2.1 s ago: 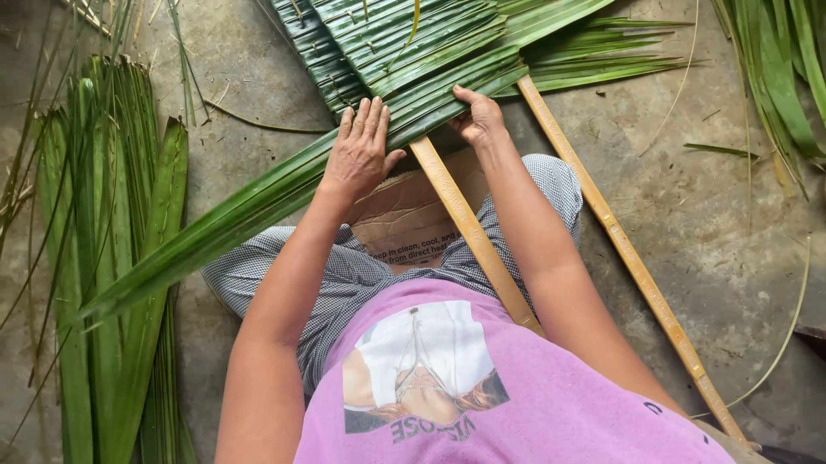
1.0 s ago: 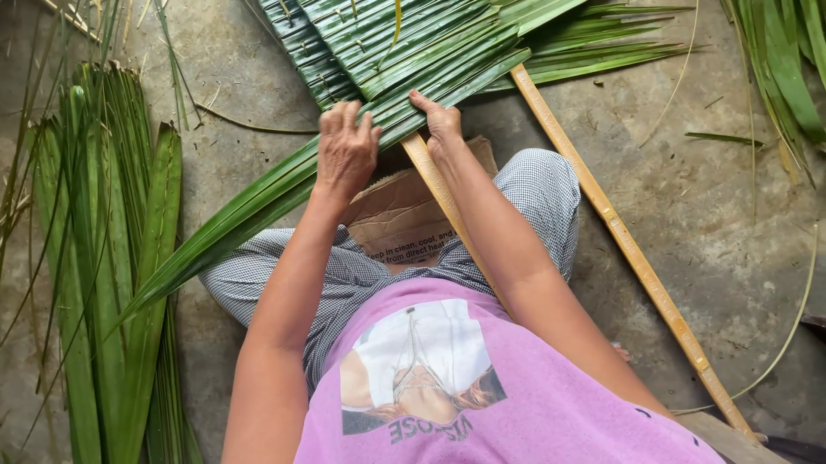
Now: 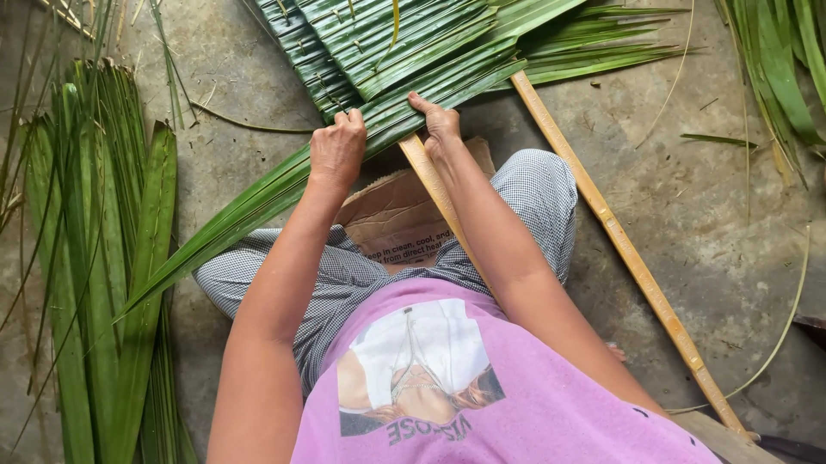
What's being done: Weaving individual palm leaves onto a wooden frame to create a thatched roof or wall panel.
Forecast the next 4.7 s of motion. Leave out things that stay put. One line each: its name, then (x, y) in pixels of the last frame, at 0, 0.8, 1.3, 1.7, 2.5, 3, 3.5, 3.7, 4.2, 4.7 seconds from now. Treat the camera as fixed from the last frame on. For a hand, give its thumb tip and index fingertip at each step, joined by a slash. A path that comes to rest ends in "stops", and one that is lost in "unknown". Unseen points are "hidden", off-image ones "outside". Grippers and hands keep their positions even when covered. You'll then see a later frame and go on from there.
long green palm leaf: (346, 147) (345, 142) (373, 132) (393, 128) (420, 100) (432, 84) (437, 82) (438, 83) (437, 89) (434, 90)
palm thatch panel on bamboo slat: (396, 55) (396, 55) (401, 52) (400, 57) (397, 48) (391, 40) (386, 42) (388, 45) (385, 46) (386, 39)
left hand: (349, 125)/(351, 126) (355, 120)/(347, 121) (377, 116)/(367, 130) (396, 104)/(381, 128) (388, 93)/(382, 102) (390, 88)/(383, 93) (391, 89)/(384, 91) (391, 91)/(384, 92) (386, 92)/(379, 94) (375, 89)/(380, 95)
right hand: (408, 90)/(423, 98) (410, 88)/(425, 96) (408, 88)/(422, 97) (406, 96)/(421, 104) (416, 94)/(415, 149) (455, 55)/(469, 75) (469, 35)/(467, 73) (460, 41)/(464, 64) (458, 58)/(468, 65) (457, 66)/(471, 72)

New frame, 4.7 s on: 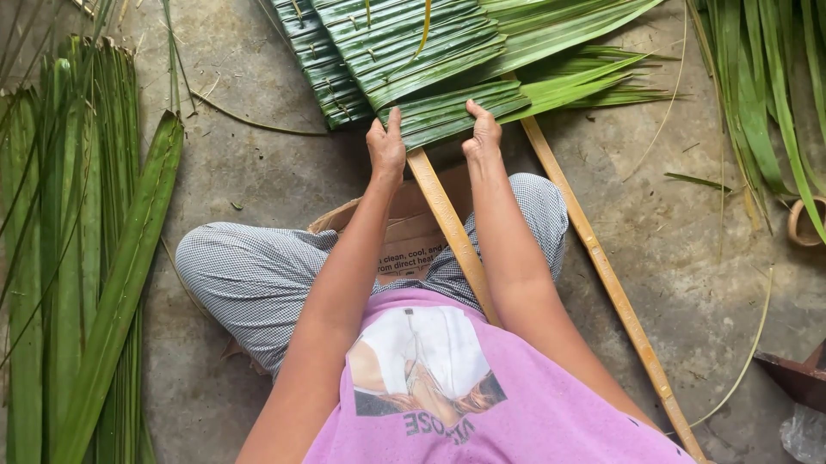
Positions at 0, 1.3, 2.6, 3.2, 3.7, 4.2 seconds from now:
left hand: (394, 109)/(397, 115) (385, 149)/(421, 162) (371, 129)/(398, 137) (379, 91)/(386, 116) (378, 91)/(386, 115) (381, 95)/(380, 119)
right hand: (469, 97)/(480, 103) (470, 91)/(482, 103) (472, 84)/(473, 89) (466, 83)/(467, 84) stops

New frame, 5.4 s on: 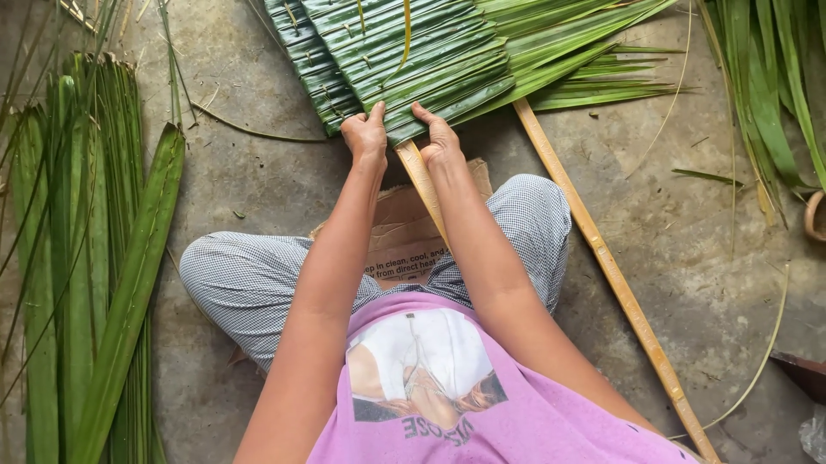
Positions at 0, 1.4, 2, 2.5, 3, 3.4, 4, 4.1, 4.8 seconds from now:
long green palm leaf: (439, 103) (443, 110) (443, 114) (440, 114) (439, 122) (442, 121) stops
thin yellow-green stitching strip: (407, 23) (402, 14) (392, 13) (353, 13) (336, 36) (339, 47) (352, 42) (361, 43) (365, 41)
left hand: (380, 105)/(378, 119) (360, 43)/(357, 35) (358, 31)/(357, 31) (338, 3)/(337, 3) (375, 108)/(375, 107) (383, 111)/(377, 111) (382, 111)/(380, 112) (383, 112)/(381, 112) (373, 102)/(370, 102)
right hand: (411, 98)/(419, 108) (416, 114)/(419, 115) (414, 115)/(416, 117) (411, 116)/(413, 117) (411, 122)/(413, 124) (411, 123)/(413, 124) (410, 122)/(410, 122) (410, 123)/(409, 121) (409, 114)/(419, 118)

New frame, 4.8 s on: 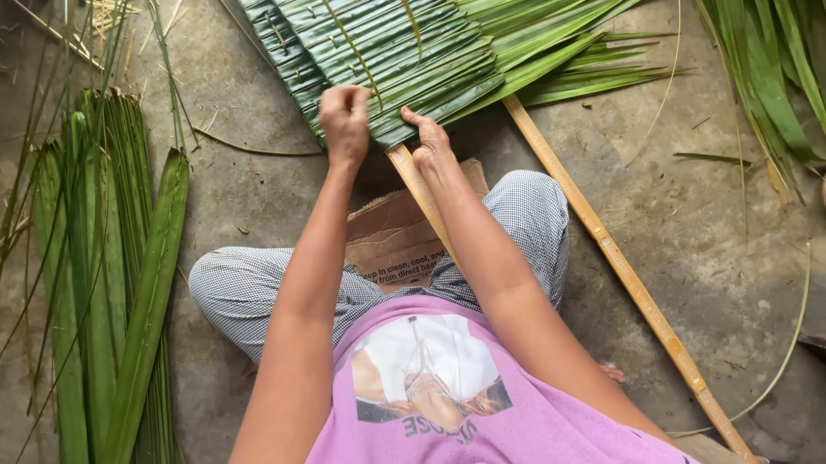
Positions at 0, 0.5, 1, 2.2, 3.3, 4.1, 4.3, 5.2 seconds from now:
thin yellow-green stitching strip: (348, 41) (355, 39) (355, 39) (349, 40) (350, 35) (391, 86) (370, 45) (352, 60)
left hand: (360, 100)/(357, 99) (380, 126)/(381, 123) (359, 153)/(366, 142) (400, 141)/(398, 148) (397, 131)/(390, 128) outside/(381, 6) outside (360, 77)/(357, 72)

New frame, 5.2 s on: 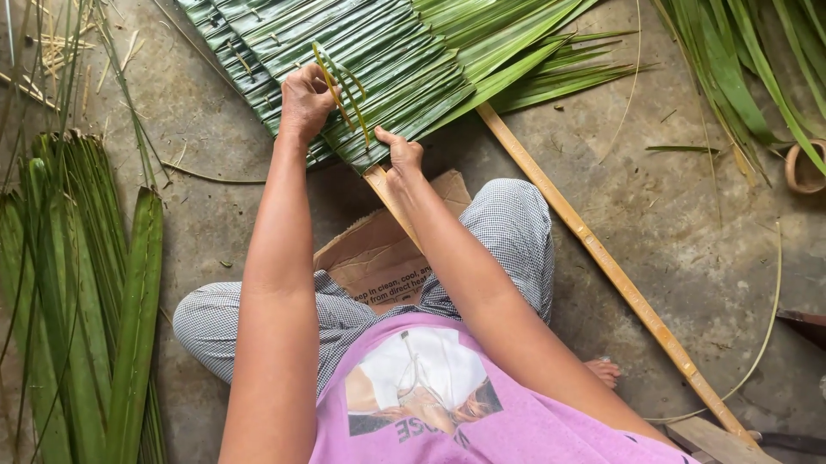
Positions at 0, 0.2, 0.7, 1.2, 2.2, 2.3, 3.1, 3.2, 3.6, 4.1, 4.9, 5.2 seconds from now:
long green palm leaf: (410, 122) (412, 123) (410, 124) (410, 132) (414, 130) (413, 130) (406, 145) (402, 145) (404, 136) (403, 135) (401, 140) (410, 129)
palm thatch panel on bamboo slat: (368, 90) (369, 91) (367, 93) (365, 99) (371, 97) (370, 96) (365, 108) (361, 108) (364, 100) (362, 101) (361, 103) (370, 95)
thin yellow-green stitching strip: (328, 75) (335, 86) (332, 89) (331, 104) (363, 83) (357, 76) (387, 105) (376, 95) (396, 103) (394, 116) (384, 121) (384, 123)
left hand: (337, 91)/(334, 87) (342, 98)/(338, 95) (339, 108)/(339, 106) (367, 161)/(363, 147) (396, 162)/(398, 143) (394, 159)/(396, 142) (422, 183)/(430, 158) (405, 173)/(415, 152) (417, 173)/(426, 169) (426, 189)/(438, 187) (428, 185)/(441, 172) (398, 179)/(380, 151)
right hand: (380, 132)/(382, 132) (379, 133)/(380, 133) (378, 134)/(377, 133) (375, 133)/(389, 143) (386, 146)/(392, 146) (380, 143)/(392, 147) (385, 164)/(377, 132) (383, 157)/(372, 133) (376, 131)/(350, 160) (370, 112)/(352, 158) (377, 114)/(361, 162) (425, 100)/(417, 123)

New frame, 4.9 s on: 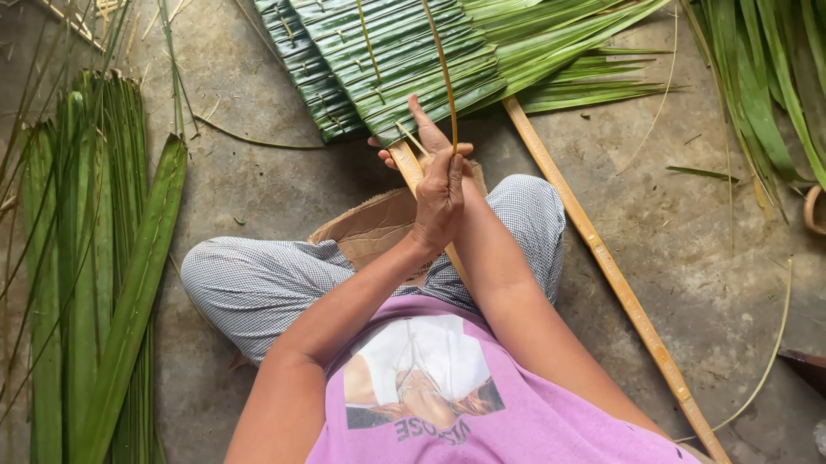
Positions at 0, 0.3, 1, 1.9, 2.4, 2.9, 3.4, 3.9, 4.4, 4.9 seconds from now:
palm thatch panel on bamboo slat: (403, 70) (407, 68) (409, 65) (424, 57) (422, 70) stops
broad green palm leaf: (139, 296) (139, 296) (139, 296) (139, 296) (139, 296) (143, 343) (147, 328) (116, 312) (108, 305) (108, 305)
left hand: (459, 158)/(473, 148) (427, 151)/(413, 121) (381, 145)/(382, 146) (372, 154)/(378, 156) (173, 209)/(170, 206) (194, 240)/(154, 242) (187, 255)/(155, 249) (166, 260)/(152, 250) (164, 257)/(155, 255) (160, 257)/(157, 265)
right hand: (412, 87)/(388, 135) (458, 84)/(444, 109) (469, 79)/(473, 98) (474, 79)/(479, 92) (466, 151)/(462, 146) (484, 162)/(475, 158) (493, 164)/(481, 158) stops

